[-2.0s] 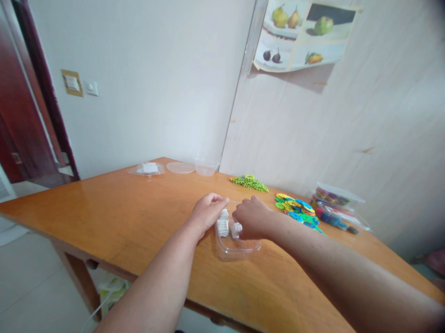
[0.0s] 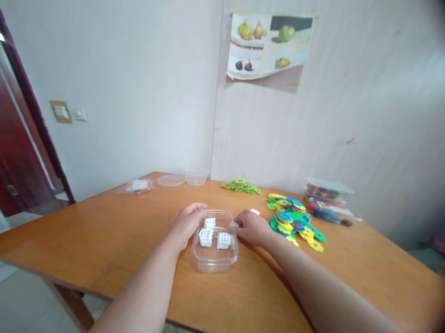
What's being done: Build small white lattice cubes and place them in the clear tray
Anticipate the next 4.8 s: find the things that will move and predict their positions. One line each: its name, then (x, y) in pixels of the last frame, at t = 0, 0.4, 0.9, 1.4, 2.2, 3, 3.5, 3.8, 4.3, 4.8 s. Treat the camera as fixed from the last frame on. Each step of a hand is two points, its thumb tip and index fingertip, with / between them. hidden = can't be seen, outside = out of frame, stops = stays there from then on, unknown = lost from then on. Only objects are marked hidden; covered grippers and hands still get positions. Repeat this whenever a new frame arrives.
white lattice piece: hidden (238, 212) (223, 210) (205, 203) (222, 230) (224, 239) stops
white lattice piece: hidden (235, 226) (235, 226) (235, 226) (235, 226) (235, 226) (235, 225) (236, 220) (226, 203) (216, 210)
left hand: (210, 212)/(209, 209) (210, 208)/(209, 206) (213, 206)/(217, 206) (202, 202)/(209, 201) (208, 201)/(209, 200) (206, 199)/(208, 203) (208, 200)/(209, 205) (209, 202)/(210, 205) (210, 205)/(214, 210) (211, 208)/(214, 206)
right hand: (234, 227)/(238, 226) (238, 213)/(239, 210) (225, 214)/(224, 204) (208, 212)/(206, 197) (225, 235)/(222, 225) (242, 211)/(239, 211) (236, 230)/(241, 229) (238, 221)/(240, 219) (230, 206)/(232, 207) (217, 217)/(217, 204)

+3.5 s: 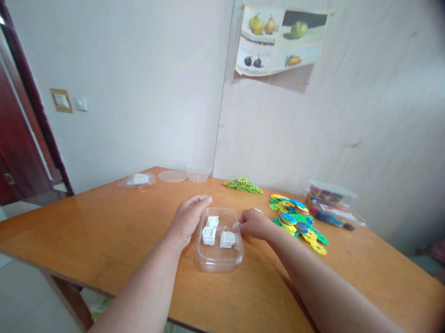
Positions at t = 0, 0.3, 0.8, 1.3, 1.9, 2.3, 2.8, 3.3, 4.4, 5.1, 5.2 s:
white lattice piece: (238, 224) (238, 219) (231, 202) (219, 208) (225, 231) (236, 236) stops
left hand: (213, 198)/(214, 202) (214, 199)/(214, 202) (216, 202)/(219, 208) (216, 206)/(219, 204) (215, 200)/(215, 199) (215, 201)/(216, 202) (215, 203)/(216, 204) (221, 217)/(222, 212) (231, 248)/(232, 235) (231, 237)/(229, 226) (229, 219)/(226, 212)
right hand: (238, 229)/(244, 228) (241, 220)/(243, 218) (236, 205)/(237, 206) (222, 215)/(222, 201) (230, 234)/(226, 223) (235, 235)/(229, 223) (257, 231)/(253, 231) (254, 235)/(252, 239) stops

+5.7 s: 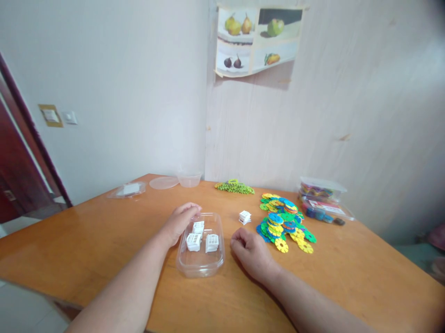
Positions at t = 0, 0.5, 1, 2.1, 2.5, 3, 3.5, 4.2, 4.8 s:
clear plastic tray: (202, 245) (205, 250) (208, 254) (206, 252) (201, 254) stops
white lattice piece: (245, 215) (245, 215) (245, 215) (244, 216) (245, 216) (226, 221) (202, 266) (201, 274) (201, 274)
left hand: (201, 208)/(201, 212) (205, 217)/(207, 217) (206, 214)/(210, 220) (203, 207)/(209, 218) stops
right hand: (235, 243)/(234, 248) (237, 241)/(235, 247) (238, 238)/(236, 244) (251, 220)/(240, 211) (250, 221)/(245, 213) (227, 228)/(225, 221) (204, 274)/(200, 268) (217, 243)/(212, 248) (251, 217)/(245, 211)

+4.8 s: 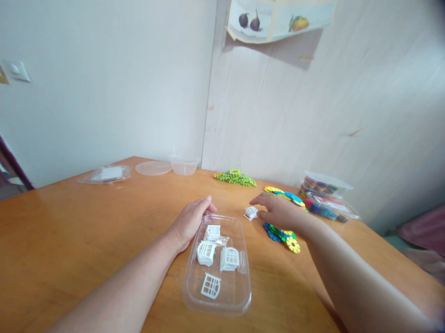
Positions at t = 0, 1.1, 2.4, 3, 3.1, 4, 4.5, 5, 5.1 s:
white lattice piece: (250, 212) (245, 207) (220, 214) (219, 214) (219, 215) (219, 212) (213, 239) (215, 275) (208, 289)
left hand: (210, 199)/(214, 213) (213, 199)/(215, 209) (216, 209)/(220, 211) (218, 207)/(220, 211) (218, 209)/(219, 210) (215, 209)/(212, 199) (209, 197)/(208, 197) stops
right hand: (260, 213)/(251, 205) (243, 208)/(244, 205) (229, 218)/(221, 212) (226, 217)/(226, 219) (226, 218)/(224, 219) (214, 215)/(223, 207) (218, 247)/(217, 238) (218, 284)/(221, 281) (217, 279)/(221, 277)

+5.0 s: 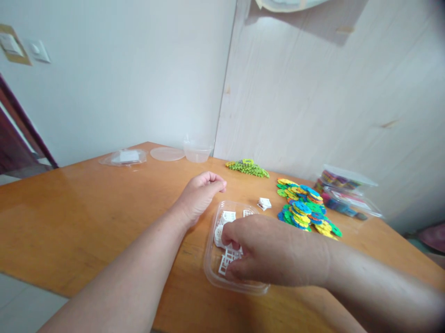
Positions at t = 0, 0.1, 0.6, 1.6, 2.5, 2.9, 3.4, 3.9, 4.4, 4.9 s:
white lattice piece: (232, 255) (227, 267) (228, 268) (228, 268) (228, 268) (228, 268) (228, 268) (228, 268) hidden hidden
white lattice piece: (248, 214) (248, 214) (248, 213) (249, 211) (234, 193) (233, 200) (234, 240) (229, 257) (227, 259) (226, 264)
left hand: (225, 182)/(224, 185) (225, 182)/(224, 185) (224, 186)/(224, 187) (224, 187)/(224, 190) (231, 186)/(231, 190) (231, 193)/(230, 186) (230, 188)/(229, 187) (228, 193)/(229, 191) (227, 193)/(228, 194) (229, 197)/(228, 198)
right hand: (237, 264)/(240, 261) (237, 259)/(240, 258) (254, 216)/(247, 223) (250, 218)/(249, 211) (245, 199)/(244, 201) (235, 206)/(236, 195) (236, 254)/(238, 240) (245, 246)/(249, 258) (244, 266)/(246, 268) (247, 268)/(245, 275)

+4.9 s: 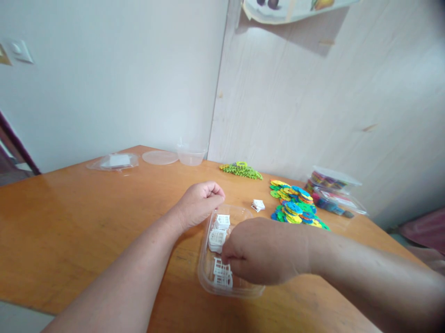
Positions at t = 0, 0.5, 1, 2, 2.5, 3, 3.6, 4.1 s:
white lattice piece: (222, 268) (222, 276) stops
white lattice piece: (259, 204) (259, 204) (259, 204) (259, 204) (258, 202) (257, 202) (234, 195) (229, 200)
left hand: (223, 200)/(223, 201) (223, 201)/(223, 203) (222, 202)/(223, 203) (223, 199)/(223, 200) (224, 199)/(223, 201) (224, 199)/(223, 201) (228, 193)/(229, 193) (226, 196)/(226, 190)
right hand: (242, 271)/(240, 278) (240, 276)/(235, 287) (244, 282)/(246, 281) (267, 201)/(259, 202) (261, 206)/(255, 197) (261, 204)/(258, 199) (241, 205)/(234, 191) (234, 209)/(229, 192)

